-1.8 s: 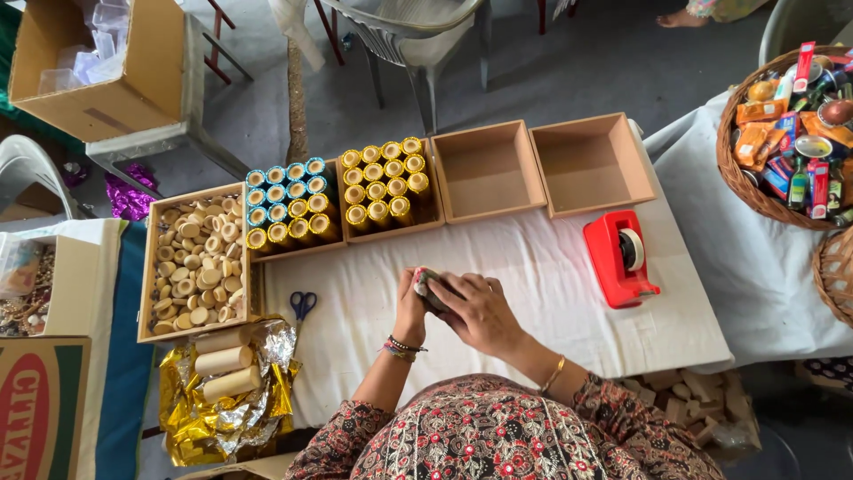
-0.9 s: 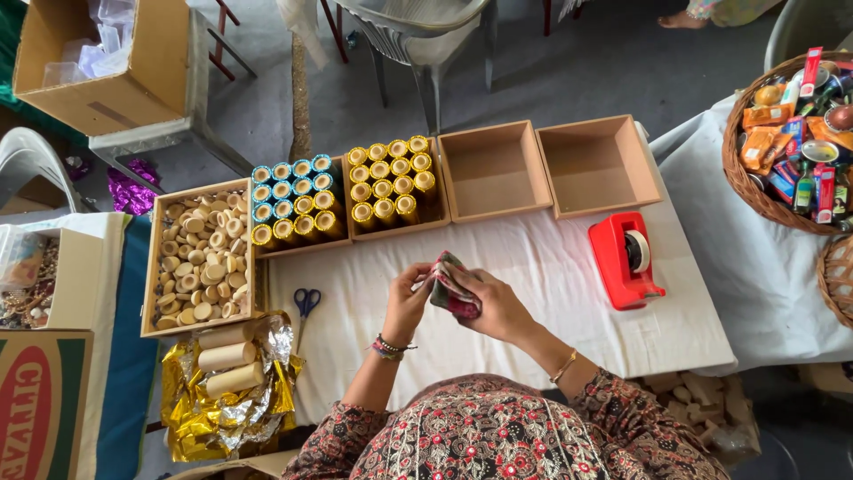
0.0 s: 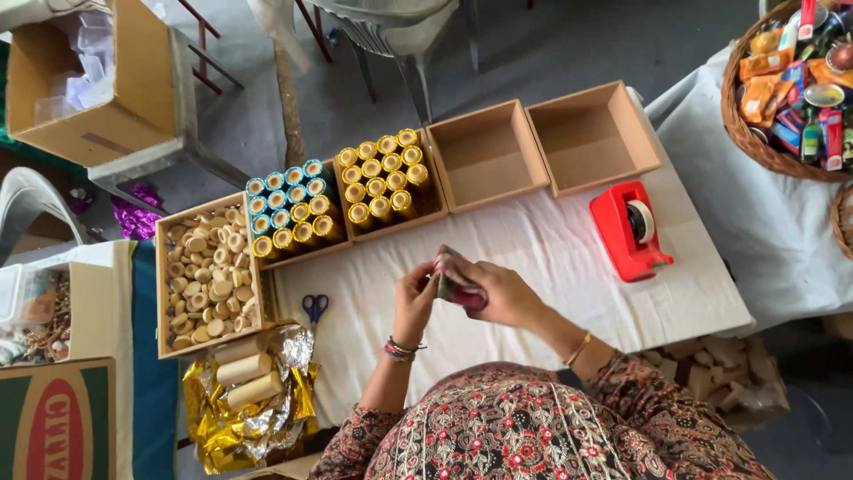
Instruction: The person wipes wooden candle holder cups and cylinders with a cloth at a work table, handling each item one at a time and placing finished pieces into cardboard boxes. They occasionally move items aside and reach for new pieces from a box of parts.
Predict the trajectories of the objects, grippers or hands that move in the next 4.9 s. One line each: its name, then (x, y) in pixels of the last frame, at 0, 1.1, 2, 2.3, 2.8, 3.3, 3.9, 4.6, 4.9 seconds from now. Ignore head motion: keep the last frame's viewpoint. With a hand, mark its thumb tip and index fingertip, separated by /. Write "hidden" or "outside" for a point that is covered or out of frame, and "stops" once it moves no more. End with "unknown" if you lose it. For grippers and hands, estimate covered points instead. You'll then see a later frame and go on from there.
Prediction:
plain wooden cylinder: hidden (458, 295) (461, 282) (475, 282) (462, 299) (462, 286) (457, 286) (447, 290) (450, 281)
red and grey patterned cloth: (457, 280) (474, 285) (478, 265) (471, 255) (491, 283) (497, 273) (494, 277) (473, 291) (487, 270)
left hand: (437, 272)/(444, 265) (436, 281)/(446, 273) (443, 281)/(441, 276) (492, 303)/(477, 283) (469, 288)/(461, 256) (475, 303)/(452, 280) (462, 303)/(451, 283) (428, 287)/(442, 290) (442, 292)/(440, 279)
right hand: (469, 310)/(450, 261) (472, 318)/(452, 259) (473, 289)/(456, 271) (496, 254)/(471, 267) (493, 275)/(480, 266) (487, 261)/(485, 266) (479, 267)/(483, 274) (457, 298)/(476, 285) (469, 264)/(480, 269)

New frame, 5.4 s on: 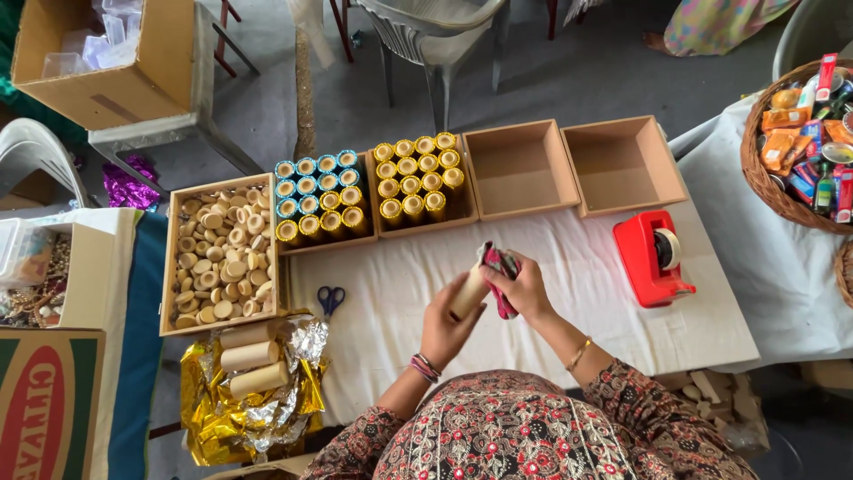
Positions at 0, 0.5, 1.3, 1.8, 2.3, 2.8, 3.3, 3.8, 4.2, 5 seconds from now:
plain wooden cylinder: (469, 293) (465, 297) (472, 301) (486, 290) (486, 298) (485, 277) (475, 300) (473, 306) (480, 313) (472, 309)
red and grey patterned cloth: (500, 276) (496, 280) (488, 283) (523, 278) (524, 288) (514, 277) (495, 288) (495, 287) (493, 291) (503, 286)
left hand: (480, 303)/(468, 276) (475, 306)/(471, 271) (486, 318)/(464, 259) (491, 452)/(592, 404) outside (486, 308)/(483, 258) (487, 318)/(467, 267) (491, 326)/(480, 278) (492, 331)/(474, 284) (486, 322)/(469, 261)
right hand: (483, 267)/(493, 273) (475, 280)/(483, 270) (467, 281)/(482, 271) (505, 273)/(506, 264) (507, 282)/(508, 266) (501, 265)/(504, 263) (478, 284)/(488, 274) (475, 292)/(484, 277) (473, 289)/(491, 282) (484, 286)/(480, 279)

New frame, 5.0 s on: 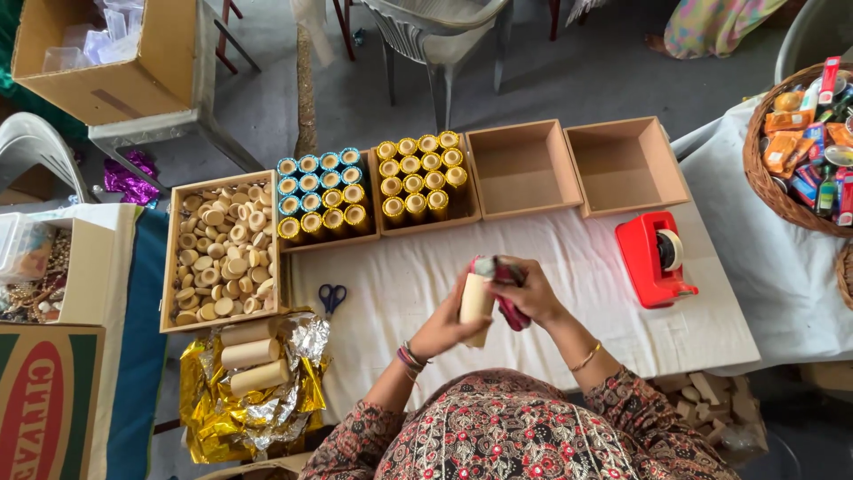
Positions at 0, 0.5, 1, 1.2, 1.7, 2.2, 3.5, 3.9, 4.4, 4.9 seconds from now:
plain wooden cylinder: (476, 308) (471, 303) (468, 303) (469, 313) (466, 316) (467, 293) (461, 297) (459, 307) (463, 295) (470, 299)
red and grey patterned cloth: (507, 285) (490, 288) (481, 288) (504, 287) (492, 291) (488, 286) (496, 284) (494, 289) (495, 284) (487, 285)
left hand: (489, 321)/(473, 260) (484, 310)/(459, 251) (485, 310)/(455, 252) (479, 313)/(492, 274) (481, 310)/(465, 255) (484, 304)/(454, 249) (463, 301)/(476, 260) (472, 315)/(479, 272) (474, 301)/(473, 268) (478, 311)/(461, 275)
right hand: (488, 285)/(483, 278) (472, 293)/(479, 282) (465, 290)/(479, 276) (489, 293)/(487, 280) (474, 299)/(468, 285) (475, 297)/(473, 284) (483, 283)/(483, 277) (476, 294)/(473, 281) (478, 285)/(477, 275) (470, 289)/(478, 279)

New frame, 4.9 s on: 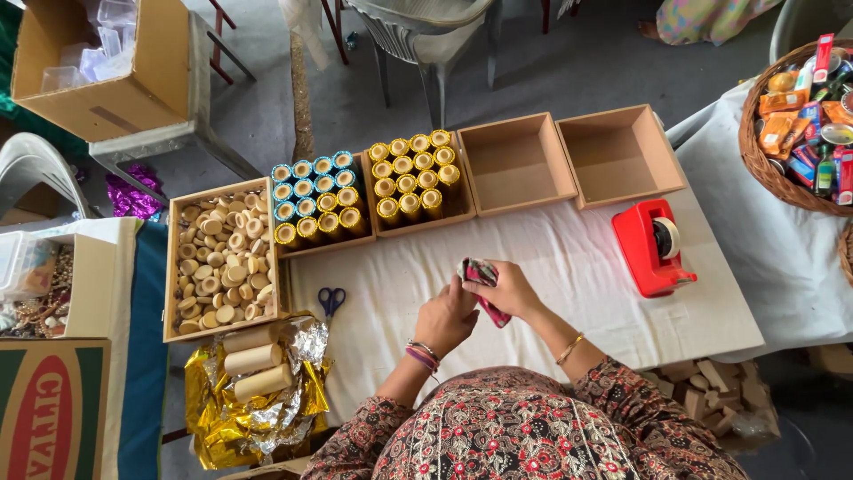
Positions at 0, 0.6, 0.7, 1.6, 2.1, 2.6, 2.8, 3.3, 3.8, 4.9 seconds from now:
left hand: (476, 311)/(457, 275) (462, 305)/(469, 276) (478, 314)/(459, 271) (483, 316)/(464, 265) (475, 321)/(459, 258) (471, 305)/(466, 268) (475, 312)/(463, 267) (467, 303)/(461, 252) (471, 309)/(453, 257) (471, 315)/(453, 260)
right hand: (467, 289)/(475, 278) (472, 288)/(474, 279) (468, 285)/(466, 272) (463, 283)/(476, 274) (476, 285)/(483, 280) (476, 281)/(479, 275) (469, 274)/(476, 270) (481, 275)/(480, 273) (467, 276)/(474, 278) (466, 281)/(468, 275)

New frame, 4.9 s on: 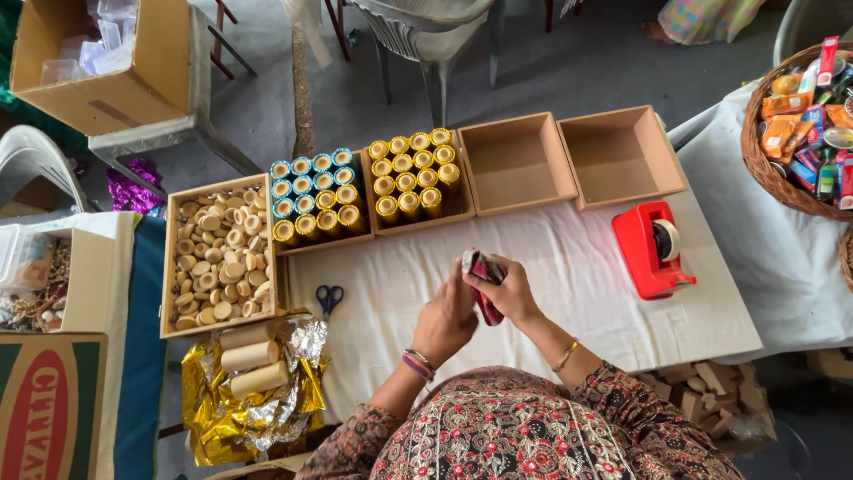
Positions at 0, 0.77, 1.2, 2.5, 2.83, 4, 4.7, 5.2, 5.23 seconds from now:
red and grey patterned cloth: (485, 281) (486, 273) (483, 263) (454, 276) (482, 286) (487, 301) (487, 290) stops
left hand: (472, 313)/(455, 259) (481, 310)/(458, 261) (471, 294)/(445, 256) (434, 265)/(440, 265) (435, 266)/(442, 267) (455, 286)/(463, 276) (470, 291)/(471, 284) (462, 280)/(466, 276) (461, 279)/(466, 275)
right hand: (467, 280)/(469, 274) (468, 274)/(477, 270) (476, 256)/(471, 255) (450, 318)/(443, 259) (466, 314)/(461, 257) (475, 326)/(473, 261) (483, 325)/(476, 259) (490, 319)/(474, 264) (488, 319)/(475, 263)

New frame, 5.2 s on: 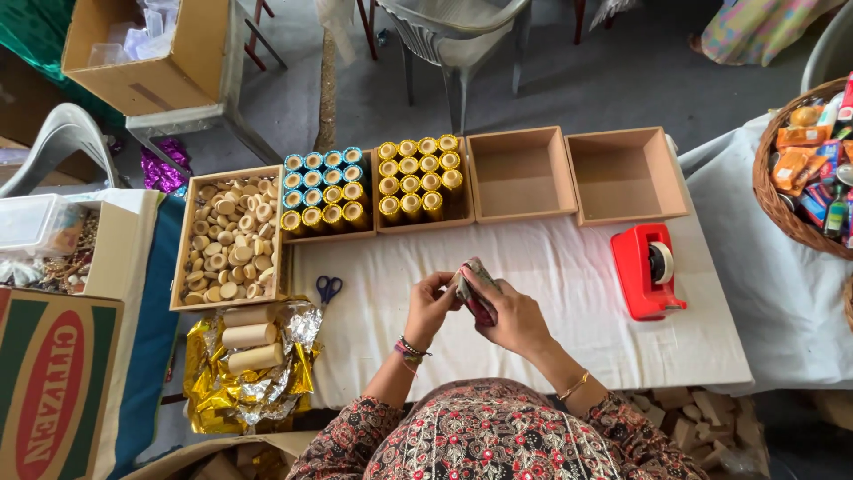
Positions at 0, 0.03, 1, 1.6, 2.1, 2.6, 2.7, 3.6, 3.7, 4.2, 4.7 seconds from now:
plain wooden cylinder: hidden hidden (486, 292) (478, 296) (482, 284) (482, 269) (471, 269) (484, 278) (489, 276) stops
red and grey patterned cloth: (477, 292) (476, 294) (483, 267) (489, 280) (504, 273) (512, 284) (511, 284) (511, 288) (511, 289) (510, 289) (517, 288)
left hand: (457, 283)/(462, 280) (456, 283)/(461, 279) (493, 314)/(499, 310) (464, 278)/(462, 251) (492, 296)/(482, 273) (487, 286)/(472, 267) (461, 275)/(451, 265) (495, 294)/(468, 270) (493, 290)/(480, 275) (493, 291)/(484, 271) (501, 294)/(490, 270)
right hand: (481, 324)/(470, 269) (479, 324)/(470, 267) (503, 262)/(479, 270) (477, 272)/(472, 251) (501, 251)/(493, 260) (505, 262)/(498, 257) (511, 271)/(502, 249) (501, 276)/(504, 262) (511, 260)/(505, 263) (516, 258)/(506, 260) (520, 257)/(514, 260)

